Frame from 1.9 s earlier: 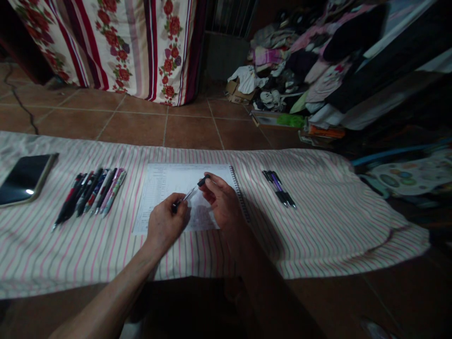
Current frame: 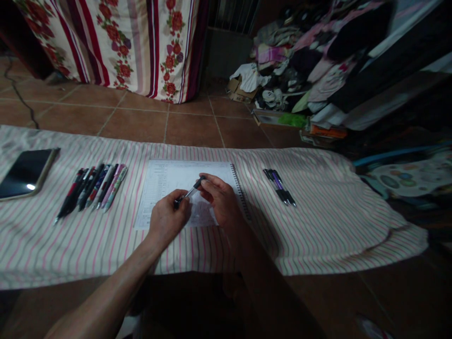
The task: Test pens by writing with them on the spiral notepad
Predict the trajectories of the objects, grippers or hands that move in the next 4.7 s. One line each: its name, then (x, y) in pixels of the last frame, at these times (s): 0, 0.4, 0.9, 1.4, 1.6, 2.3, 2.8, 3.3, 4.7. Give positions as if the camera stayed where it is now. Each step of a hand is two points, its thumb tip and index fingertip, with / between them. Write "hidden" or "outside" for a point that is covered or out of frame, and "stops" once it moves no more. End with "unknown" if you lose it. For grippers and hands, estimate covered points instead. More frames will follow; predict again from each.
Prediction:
left hand: (187, 199)/(189, 196) (187, 198)/(188, 195) (186, 201)/(190, 195) (187, 198)/(190, 197) (188, 197)/(190, 197) (191, 197)/(194, 196) (190, 195)/(193, 197) (196, 195)/(196, 199) (192, 196)/(195, 196)

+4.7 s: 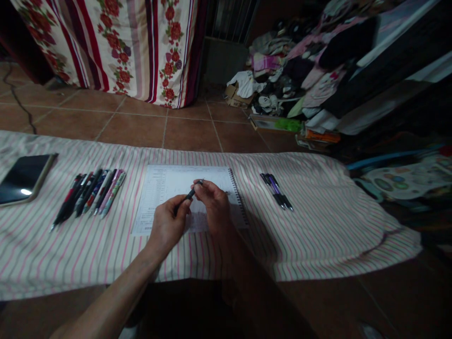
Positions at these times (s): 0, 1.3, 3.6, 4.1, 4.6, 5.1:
black pen with clear barrel: (187, 197) (188, 197) (169, 197) (182, 200) (186, 200) (187, 200)
black pen grip sleeve: (191, 192) (196, 187) (173, 190) (188, 194) (192, 193) (194, 193)
small silver pen tip: hidden hidden (224, 195) (224, 195) (224, 193) (240, 179)
left hand: (190, 201)/(193, 201) (190, 201)/(193, 200) (174, 205)/(174, 203) (185, 208)/(185, 207) (189, 209)/(189, 207) unknown
right hand: (195, 185)/(193, 183) (193, 187)/(191, 187) (232, 200)/(226, 190) (235, 197)/(224, 188) (227, 194)/(221, 191) (237, 182)/(236, 178)

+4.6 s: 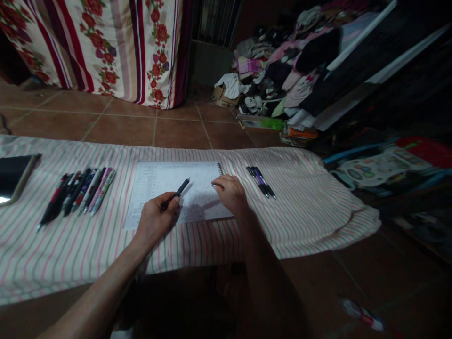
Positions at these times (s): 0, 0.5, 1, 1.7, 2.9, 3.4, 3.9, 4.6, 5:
small silver pen tip: (213, 185) (227, 170) (208, 171) (199, 173) (201, 175) (200, 177) stops
right hand: (216, 187)/(211, 184) (224, 173)/(224, 170) (209, 171)/(210, 169) (201, 174)/(201, 172) (202, 176)/(202, 172) stops

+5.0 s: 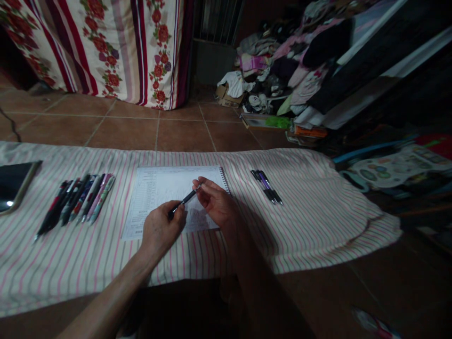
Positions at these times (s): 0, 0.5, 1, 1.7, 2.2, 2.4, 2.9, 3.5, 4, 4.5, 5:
right hand: (201, 186)/(201, 180) (199, 187)/(198, 180) (197, 187)/(196, 181) (195, 188)/(195, 185) (193, 190)/(195, 192) (193, 191)/(195, 196) (193, 189)/(195, 196) (194, 193)/(193, 189) (195, 196)/(194, 194) stops

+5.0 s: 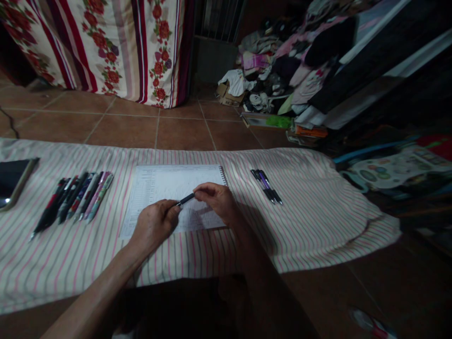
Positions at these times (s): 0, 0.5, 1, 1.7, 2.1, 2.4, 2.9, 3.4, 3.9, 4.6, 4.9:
right hand: (195, 194)/(194, 192) (195, 195)/(193, 192) (195, 191)/(197, 199) (199, 184)/(192, 190) (195, 192)/(192, 191) stops

